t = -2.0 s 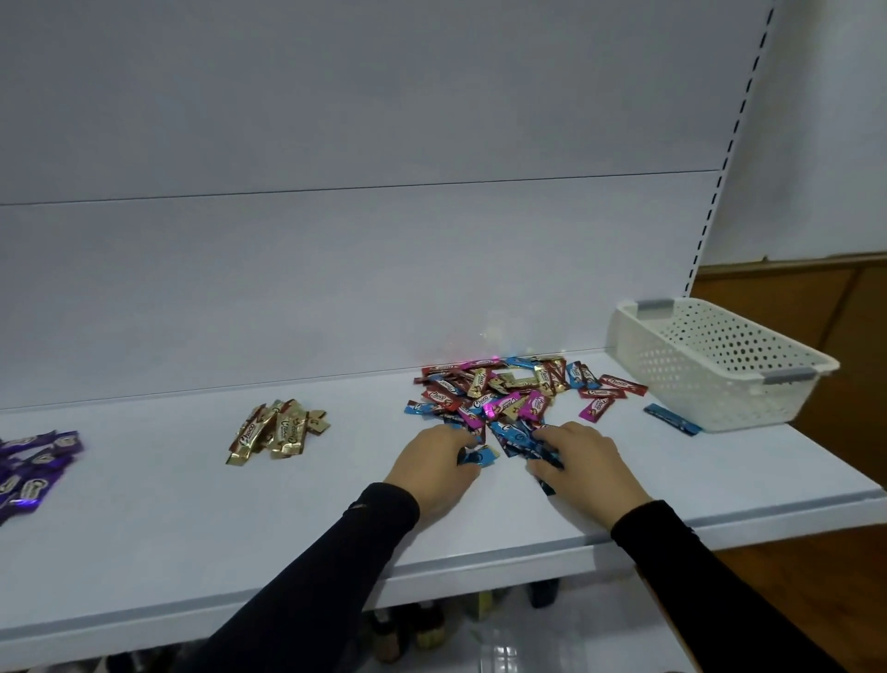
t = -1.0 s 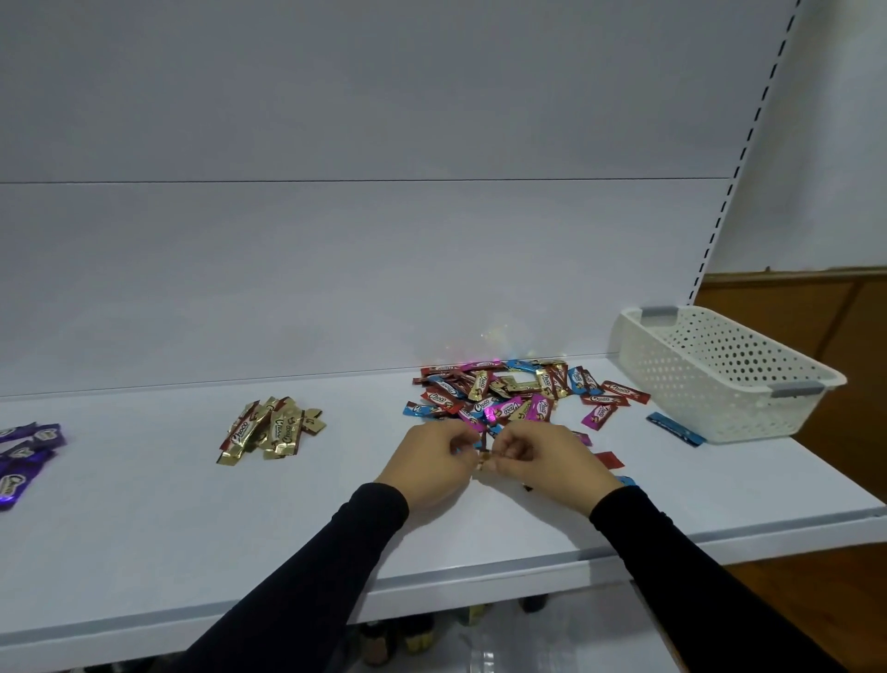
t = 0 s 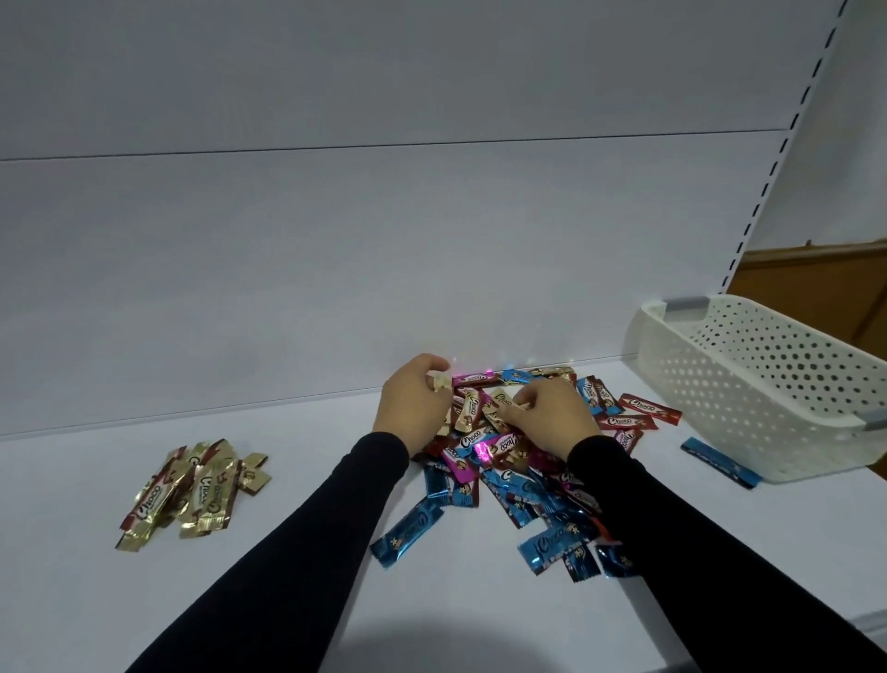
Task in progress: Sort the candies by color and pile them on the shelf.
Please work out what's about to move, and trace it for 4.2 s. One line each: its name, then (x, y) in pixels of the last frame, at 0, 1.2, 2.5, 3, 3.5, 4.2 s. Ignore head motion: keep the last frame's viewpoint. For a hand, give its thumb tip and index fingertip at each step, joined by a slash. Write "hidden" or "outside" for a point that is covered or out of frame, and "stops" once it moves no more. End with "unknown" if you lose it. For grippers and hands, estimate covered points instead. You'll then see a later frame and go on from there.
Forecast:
bunch of gold candies: (441, 382) (474, 377) (458, 401) (463, 402) (472, 407) (455, 396)
gold candy bar: (496, 409) (521, 389) (565, 388) (508, 426) (499, 416) (477, 397)
left hand: (443, 387)/(448, 367) (484, 380)/(496, 383) (475, 397)/(472, 392) (487, 398)/(474, 383) (495, 402)/(496, 392) (475, 395)/(463, 383)
right hand: (497, 402)/(516, 415) (522, 396)/(511, 400) (555, 363)/(557, 364) (489, 392)/(481, 389) (501, 373)/(501, 389) (539, 393)/(569, 394)

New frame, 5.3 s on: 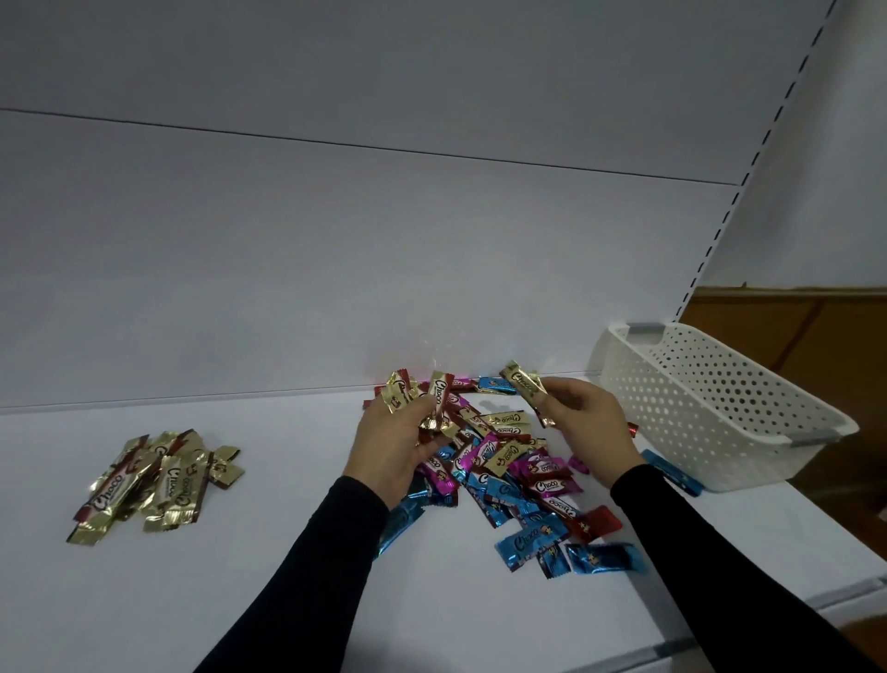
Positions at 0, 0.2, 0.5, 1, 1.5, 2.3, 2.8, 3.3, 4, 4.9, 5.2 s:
pile of gold candies: (155, 482) (155, 482) (155, 482) (174, 488) (137, 490) (85, 473) (11, 487) stops
bunch of gold candies: (414, 395) (341, 395) (120, 428) (135, 471) (80, 490) outside hidden hidden hidden hidden hidden
gold candy bar: (438, 398) (363, 403) (144, 435) hidden hidden hidden hidden hidden hidden hidden hidden
gold candy bar: (528, 390) (450, 393) (257, 443) (187, 466) hidden hidden hidden hidden hidden hidden hidden
bunch of gold candies: hidden hidden hidden hidden hidden hidden hidden (497, 425) (505, 428) (494, 416) (468, 419)
left hand: (435, 400)/(427, 391) (355, 396)/(354, 392) (123, 434)/(104, 399) (145, 484)/(110, 439) (96, 498)/(98, 443) (14, 492)/(14, 446) (160, 446)/(156, 406) (463, 434)/(461, 413) (487, 432)/(475, 424) (478, 393)/(488, 399) (472, 410)/(476, 406)
right hand: (532, 390)/(528, 383) (461, 397)/(456, 385) (270, 445)/(267, 436) (198, 468)/(208, 493) (143, 489)/(163, 444) (54, 477)/(103, 452) (274, 449)/(297, 391) (518, 419)/(515, 403) (507, 429)/(513, 424) (503, 416)/(495, 409) (512, 407)/(503, 405)

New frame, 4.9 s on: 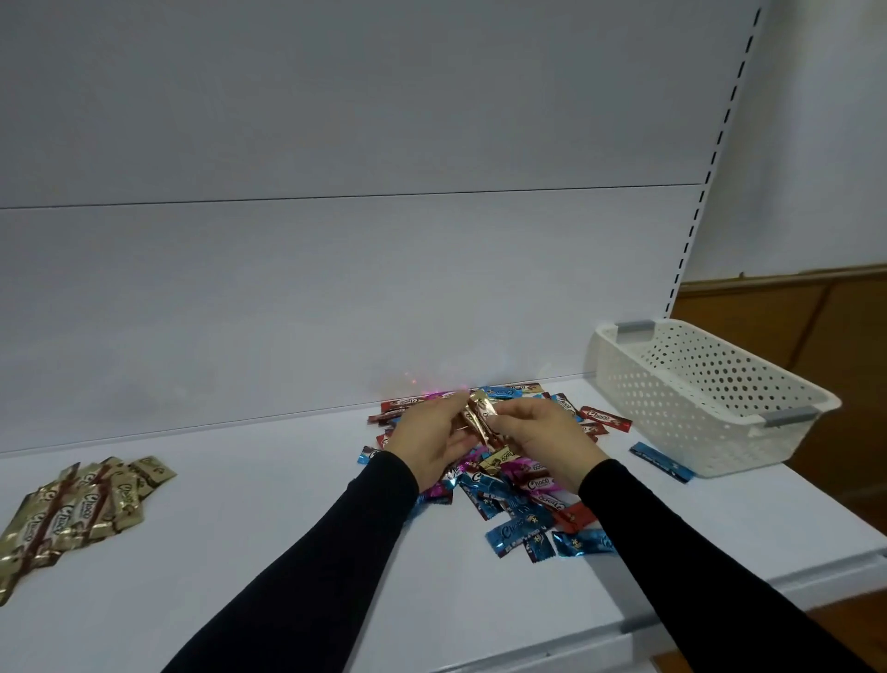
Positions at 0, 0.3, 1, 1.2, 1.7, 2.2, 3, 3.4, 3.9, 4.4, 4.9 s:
bunch of gold candies: (481, 418) (458, 422) (439, 435) (441, 437) (446, 447) (444, 427) (413, 405) (412, 405) (406, 404) (346, 423) (81, 500)
pair of gold candy bars: (500, 455) (500, 455) (517, 424) (500, 414) (478, 424) hidden hidden hidden hidden hidden hidden
gold candy bar: hidden hidden hidden hidden hidden (520, 387) (485, 392) (478, 395) (457, 396) (401, 388) (125, 531)
left hand: (466, 398)/(477, 403) (462, 414)/(465, 410) (440, 418)/(447, 414) (442, 419)/(449, 417) (464, 435)/(467, 434) (451, 417)/(456, 414) (415, 392)/(423, 384) (417, 393)/(423, 385) (408, 392)/(414, 384) (352, 410)/(359, 405) (58, 507)/(77, 487)
right hand: (488, 416)/(481, 411) (496, 408)/(490, 408) (510, 402)/(520, 408) (510, 399)/(509, 398) (481, 416)/(478, 421) (488, 407)/(483, 415) (500, 399)/(499, 395) (484, 399)/(489, 395) (471, 407)/(476, 400) (412, 390)/(416, 389) (140, 517)/(161, 513)

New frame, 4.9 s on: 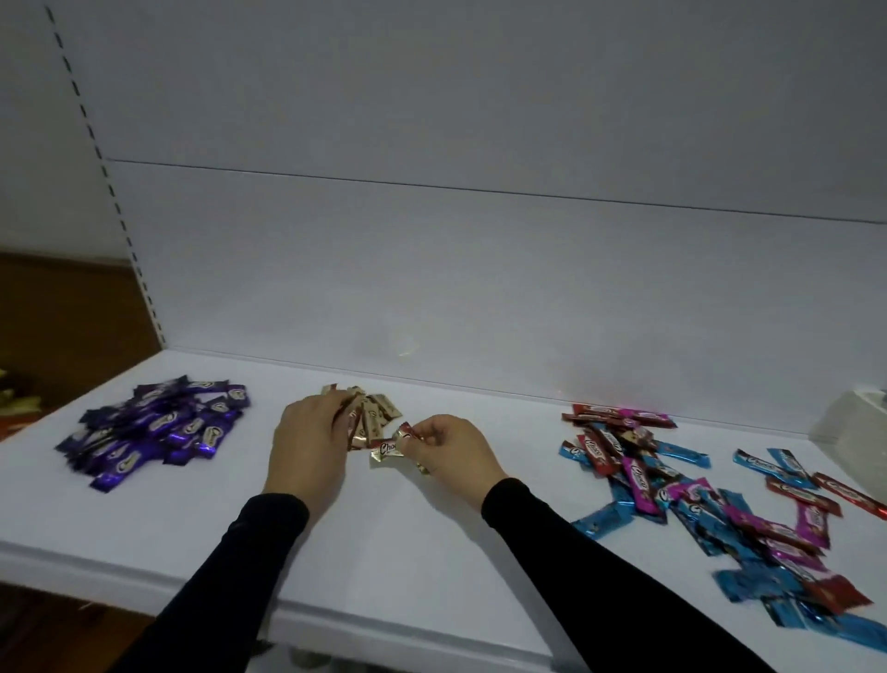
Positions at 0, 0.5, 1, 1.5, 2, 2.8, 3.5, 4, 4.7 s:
gold candy bar: (395, 448) (375, 473) (375, 473) (375, 473) (375, 473) (375, 473) (375, 473) (375, 473) hidden
gold candy bar: hidden hidden hidden (656, 437) (609, 431) (611, 416) (641, 449) (632, 452) (396, 416)
gold candy bar: hidden hidden hidden hidden hidden (697, 426) (659, 465) (650, 466) (413, 425)
left hand: (341, 414)/(348, 403) (373, 431)/(362, 410) (564, 442)/(559, 414) (667, 433)/(639, 439) (606, 443)/(598, 432) (616, 420)/(617, 422) (649, 467)/(654, 461) (640, 470)/(641, 458) (404, 424)/(401, 411)
right hand: (398, 441)/(407, 443) (416, 449)/(422, 424) (616, 449)/(616, 413) (679, 457)/(671, 458) (666, 450)/(664, 459) (709, 424)/(708, 412) (756, 522)/(746, 512) (838, 546)/(787, 516) (503, 491)/(509, 443)

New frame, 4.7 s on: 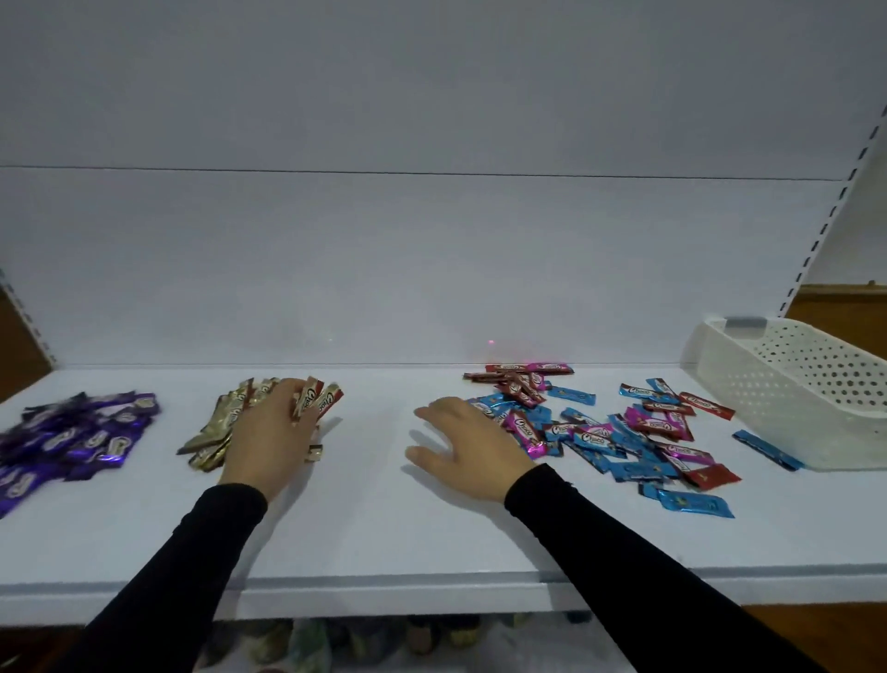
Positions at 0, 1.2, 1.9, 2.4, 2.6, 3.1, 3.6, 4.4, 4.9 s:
pink candy bar: (525, 433) (511, 424) (519, 434) (499, 414) (496, 415) (520, 453) stops
bunch of blue candies: hidden hidden (519, 474) (519, 474) (519, 474) (519, 474) (534, 475) (476, 422) (464, 420)
left hand: (314, 403)/(311, 391) (430, 431)/(430, 421) (526, 432)/(527, 428) (489, 417)/(492, 418) (486, 421)/(491, 422) (509, 432)/(510, 437) (523, 472)/(512, 464) (473, 425)/(473, 416) (464, 422)/(464, 414)
right hand: (410, 446)/(416, 405) (495, 421)/(500, 409) (540, 432)/(535, 427) (555, 430)/(550, 414) (563, 426)/(564, 402) (552, 426)/(552, 409) (558, 400)/(561, 397) (510, 415)/(543, 414) (534, 405)/(544, 408)

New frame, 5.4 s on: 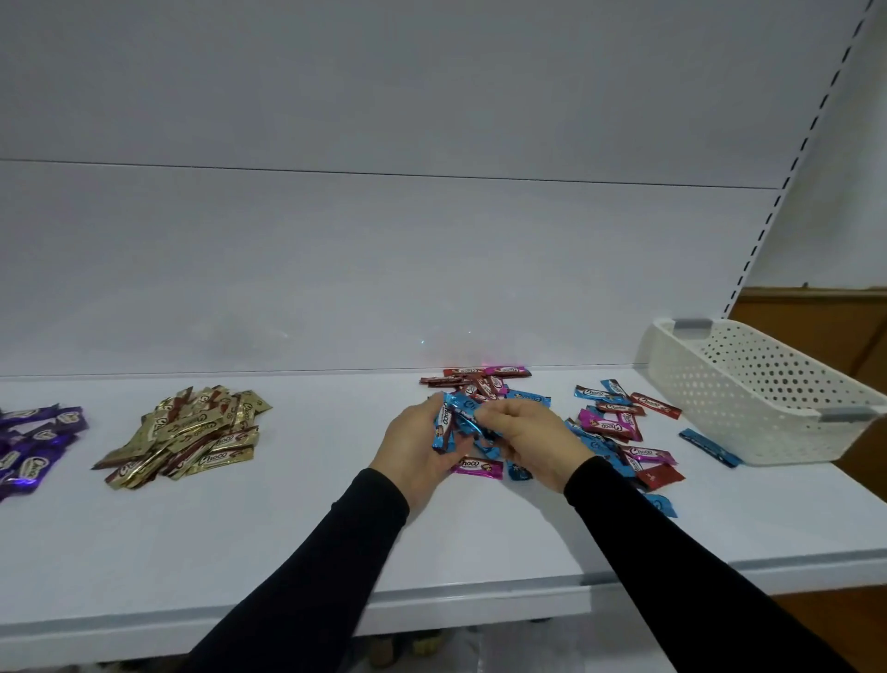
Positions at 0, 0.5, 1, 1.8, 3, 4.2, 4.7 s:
bunch of blue candies: (452, 420) (419, 423) (392, 428) (319, 405) (339, 401) stops
blue candy bar: (468, 415) (432, 426) hidden hidden hidden hidden hidden
blue candy bar: hidden (486, 443) (482, 431) (360, 394) (361, 409) stops
blue candy bar: hidden hidden hidden hidden (450, 405) (469, 393) (464, 420)
blue candy bar: hidden hidden (526, 398) (526, 398) (519, 394) (500, 403) (478, 420)
left hand: (446, 406)/(461, 410) (416, 418)/(419, 414) (393, 422)/(392, 418) (313, 397)/(305, 383) (440, 404)/(434, 389) (462, 387)/(457, 392) (475, 431)/(477, 411)
right hand: (476, 412)/(468, 415) (481, 404)/(482, 417) (487, 438)/(494, 433) (359, 387)/(370, 381) (507, 392)/(510, 372) (505, 393)/(506, 397) (481, 421)/(487, 421)

